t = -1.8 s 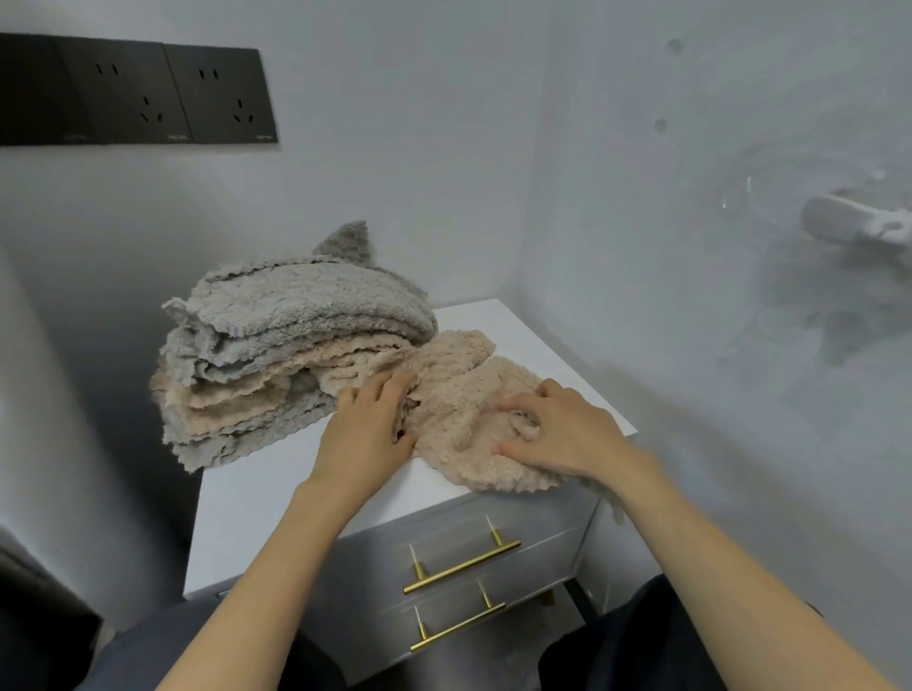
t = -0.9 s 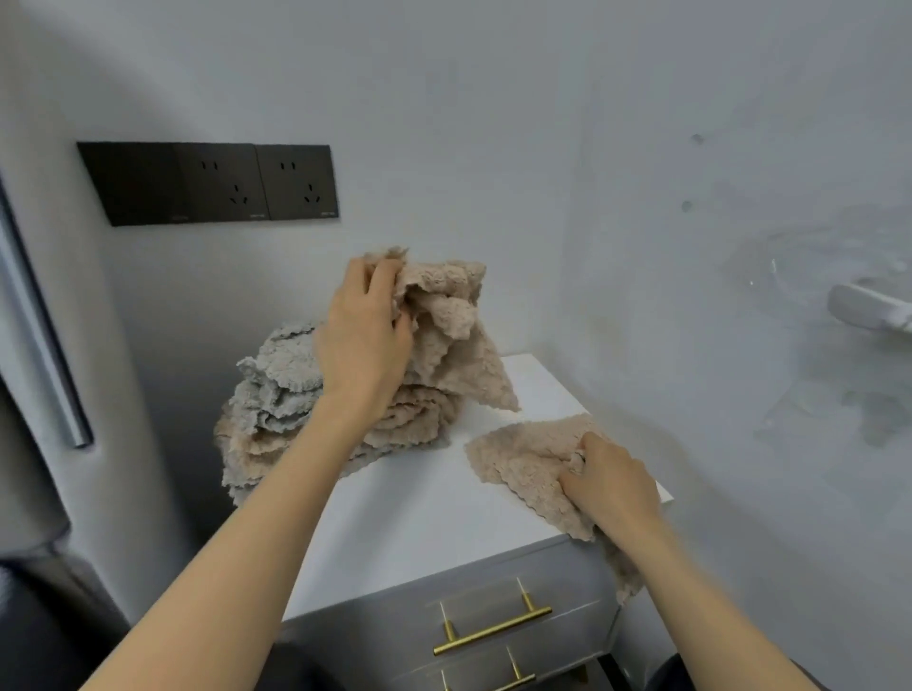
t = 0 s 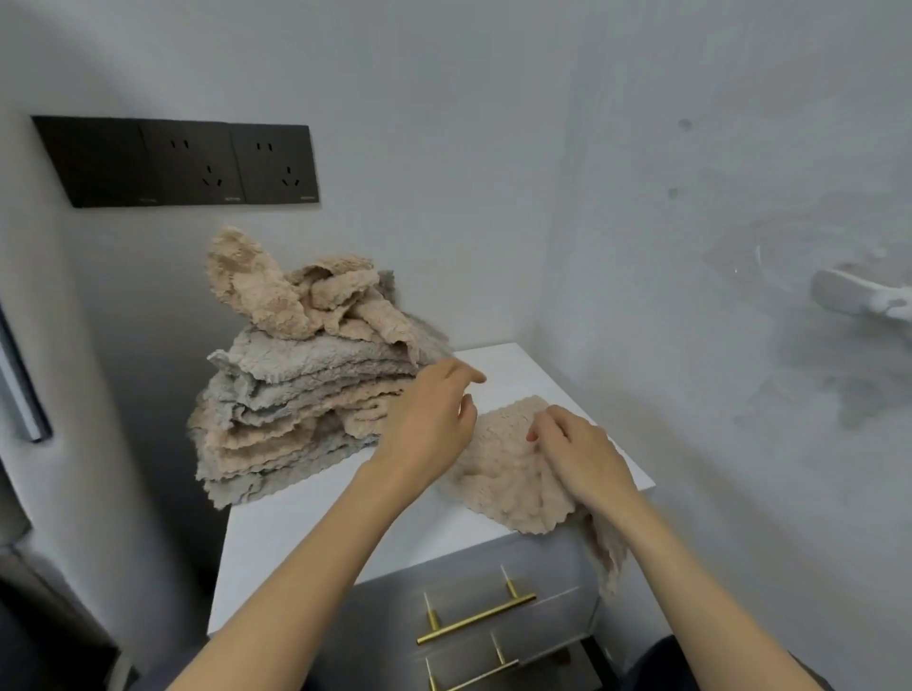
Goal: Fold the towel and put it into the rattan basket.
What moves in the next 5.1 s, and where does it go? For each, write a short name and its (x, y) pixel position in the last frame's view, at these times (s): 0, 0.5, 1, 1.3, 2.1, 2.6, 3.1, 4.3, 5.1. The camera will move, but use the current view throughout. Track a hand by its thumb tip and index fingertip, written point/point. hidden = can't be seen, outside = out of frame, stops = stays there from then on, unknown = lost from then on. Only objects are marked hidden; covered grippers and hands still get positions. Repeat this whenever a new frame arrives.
beige textured towel: (524, 470) (532, 498) (521, 512) (525, 503) (472, 490) (449, 498) (472, 487) (504, 480) (503, 482)
left hand: (465, 387)/(483, 367) (476, 476)/(482, 443) (461, 482)/(409, 482) (451, 440)/(434, 461) (367, 397)/(354, 378) (346, 398)/(363, 401) (375, 458)/(380, 413) (407, 430)/(387, 456) (400, 430)/(385, 445)
right hand: (544, 418)/(532, 444) (583, 433)/(567, 435) (583, 481)/(604, 488) (578, 437)/(577, 447) (561, 448)/(574, 433) (557, 490)/(571, 428) (597, 463)/(581, 441) (586, 416)/(600, 406) (614, 442)/(631, 464)

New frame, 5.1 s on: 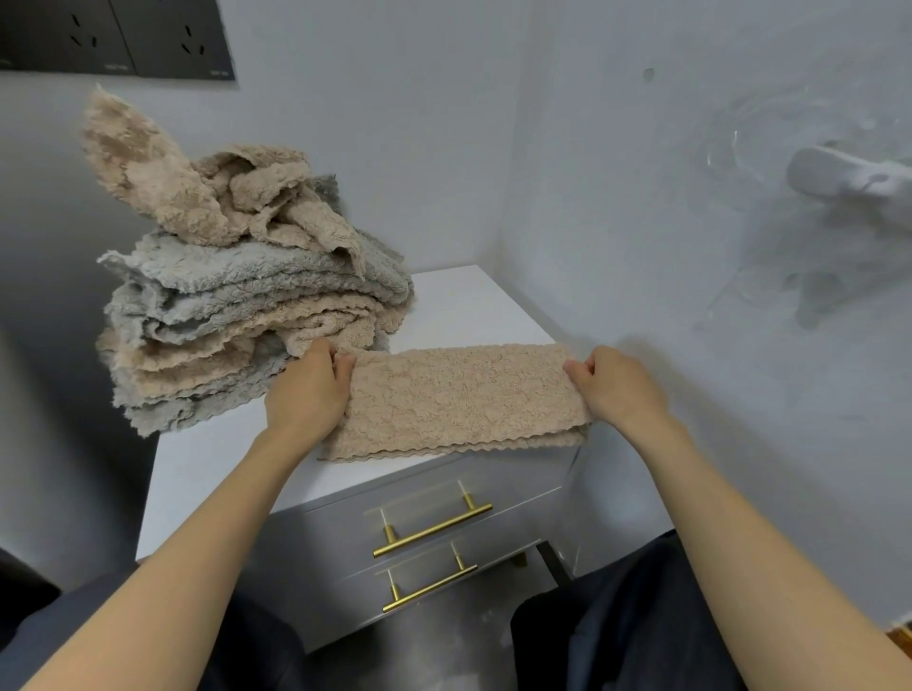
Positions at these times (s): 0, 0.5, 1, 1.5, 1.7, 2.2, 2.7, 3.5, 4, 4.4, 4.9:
beige textured towel: (459, 400) (461, 403) (467, 400) (455, 374) (454, 361) (457, 368) (456, 369) (456, 361) stops
left hand: (348, 350)/(332, 366) (343, 357)/(317, 353) (450, 394)/(456, 358) (398, 368)/(398, 351) (404, 377)/(408, 372) (432, 403)/(428, 382) (442, 445)/(440, 410) (431, 398)/(414, 420) (425, 390)/(397, 417) (420, 390)/(396, 414) (421, 410)/(440, 389)
right hand: (572, 357)/(588, 379) (572, 373)/(594, 382) (552, 379)/(572, 382) (544, 315)/(542, 286) (505, 295)/(504, 251) (459, 363)/(450, 334) (482, 444)/(466, 412) (507, 390)/(503, 394) (487, 399)/(463, 381) (483, 421)/(467, 372) (506, 408)/(490, 384)

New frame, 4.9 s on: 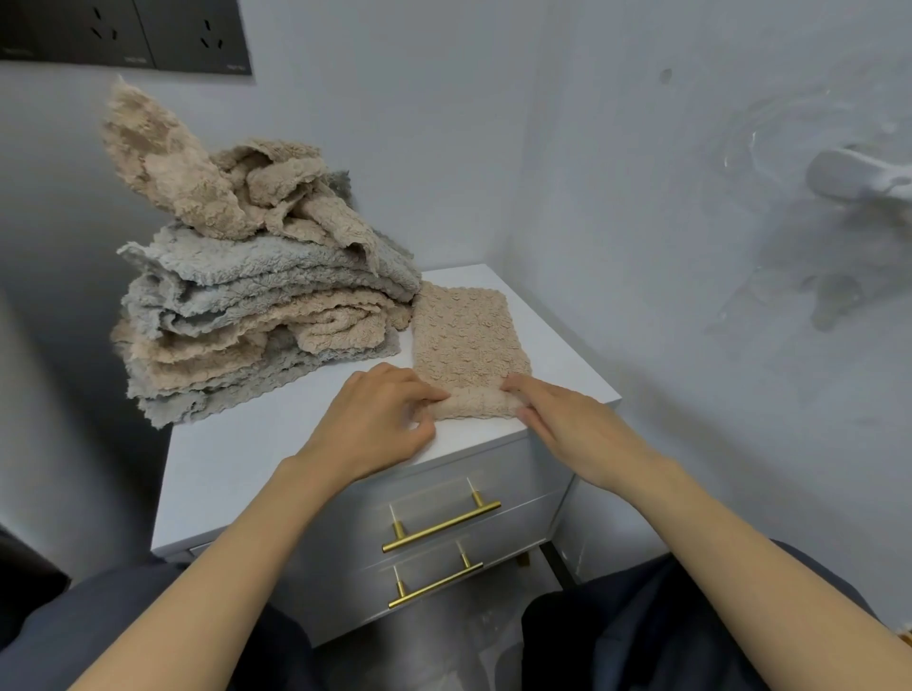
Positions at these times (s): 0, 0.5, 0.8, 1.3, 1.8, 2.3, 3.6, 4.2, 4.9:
beige textured towel: (469, 355) (468, 353) (471, 361) (470, 355) (468, 359) (467, 357) (469, 367) (465, 370) (471, 382)
left hand: (433, 406)/(451, 386) (422, 388)/(433, 387) (418, 378)/(412, 386) (422, 374)/(411, 379) (420, 371)/(409, 377) (436, 406)/(440, 369) (427, 369)/(412, 373) (421, 373)/(440, 370) (428, 369)/(400, 397)
right hand: (518, 406)/(501, 382) (530, 391)/(514, 392) (520, 375)/(525, 380) (465, 405)/(441, 359) (495, 413)/(490, 362) (519, 400)/(497, 361) (457, 400)/(444, 353) (508, 400)/(496, 359) (516, 363)/(514, 375)

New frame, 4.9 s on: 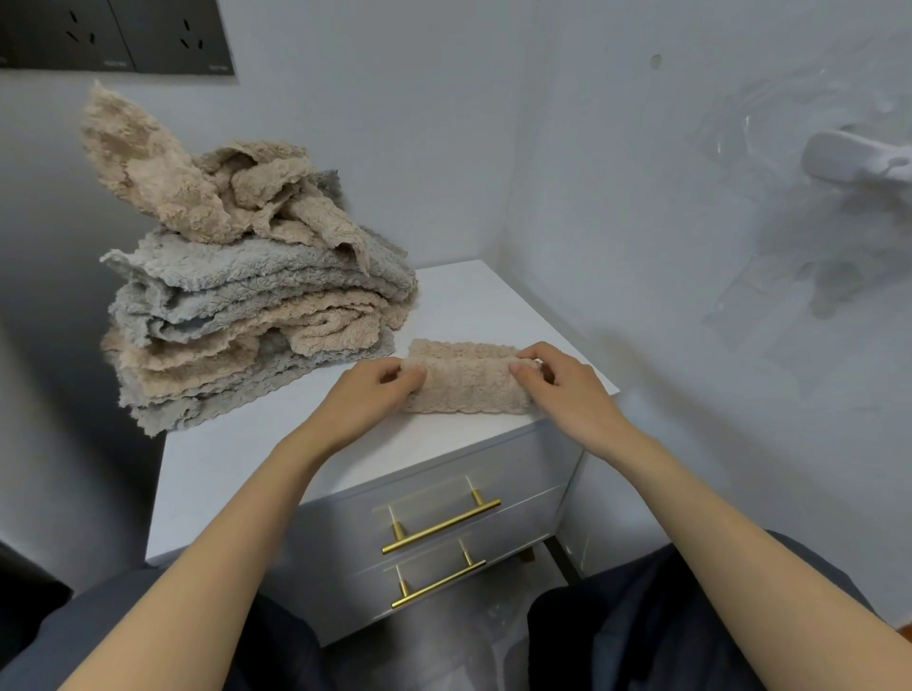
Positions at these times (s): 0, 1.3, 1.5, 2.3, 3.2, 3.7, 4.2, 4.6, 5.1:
beige textured towel: (466, 380) (460, 376) (458, 375) (461, 388) (485, 387) (689, 433) outside outside outside
left hand: (422, 368)/(394, 398) (433, 384)/(435, 358) (426, 395)/(430, 354) (428, 362)/(397, 397) (444, 341)/(434, 345) (604, 316)/(580, 314) outside/(865, 518) outside/(895, 686) outside
right hand: (510, 359)/(509, 372) (501, 397)/(476, 355) (503, 395)/(483, 361) (498, 380)/(504, 392) (520, 370)/(515, 374) (655, 400)/(641, 379) outside outside outside

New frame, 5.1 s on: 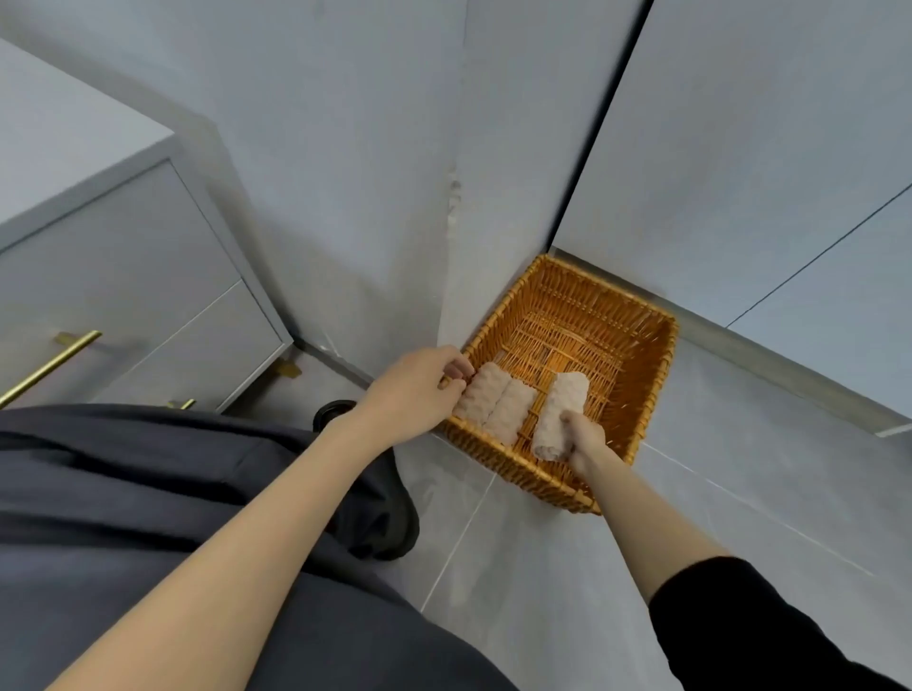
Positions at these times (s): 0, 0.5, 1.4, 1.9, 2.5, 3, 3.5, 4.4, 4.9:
beige textured towel: (560, 415) (540, 430) (533, 429) (513, 447) (513, 447) hidden hidden hidden hidden
left hand: (465, 377)/(477, 373) (449, 371)/(459, 365) (436, 362)/(448, 353) (332, 293)/(360, 268) outside outside outside outside outside
right hand: (558, 419)/(565, 424) (539, 434)/(544, 441) (537, 407)/(527, 412) (412, 371)/(399, 363) outside outside outside outside outside

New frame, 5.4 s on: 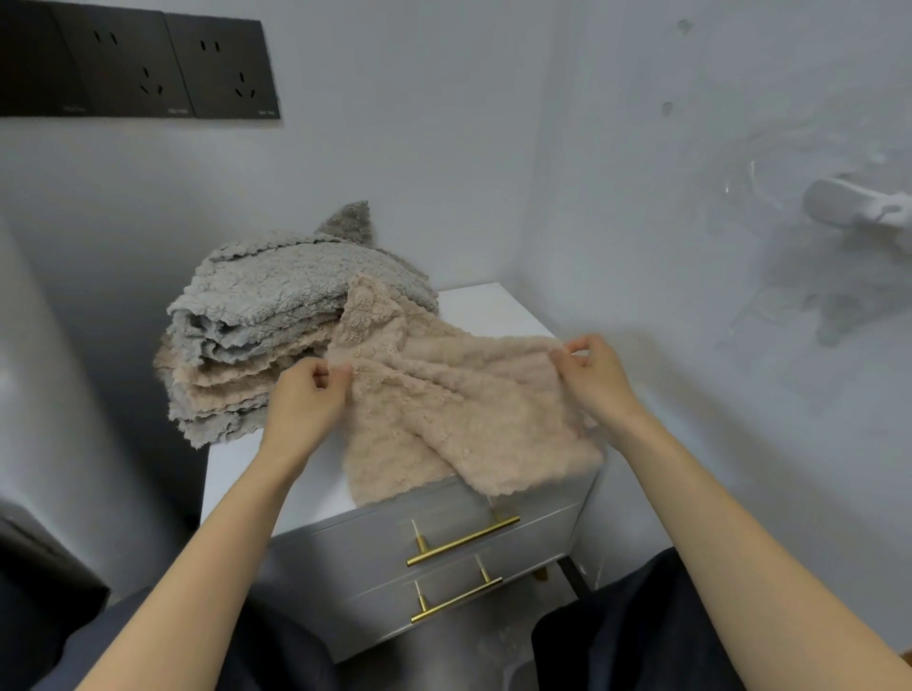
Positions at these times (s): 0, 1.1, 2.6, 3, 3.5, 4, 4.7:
beige textured towel: (459, 399) (469, 368) (487, 410) stops
left hand: (345, 361)/(338, 388) (332, 312)/(339, 320) (380, 357)/(372, 378) (383, 369)/(374, 382) (375, 378)/(361, 360) (451, 395)/(443, 362) (425, 382)/(419, 371)
right hand: (557, 347)/(560, 351) (602, 324)/(586, 329) (583, 356)/(597, 372) (591, 363)/(608, 379) (593, 381)/(591, 361) (486, 393)/(472, 365) (543, 392)/(539, 385)

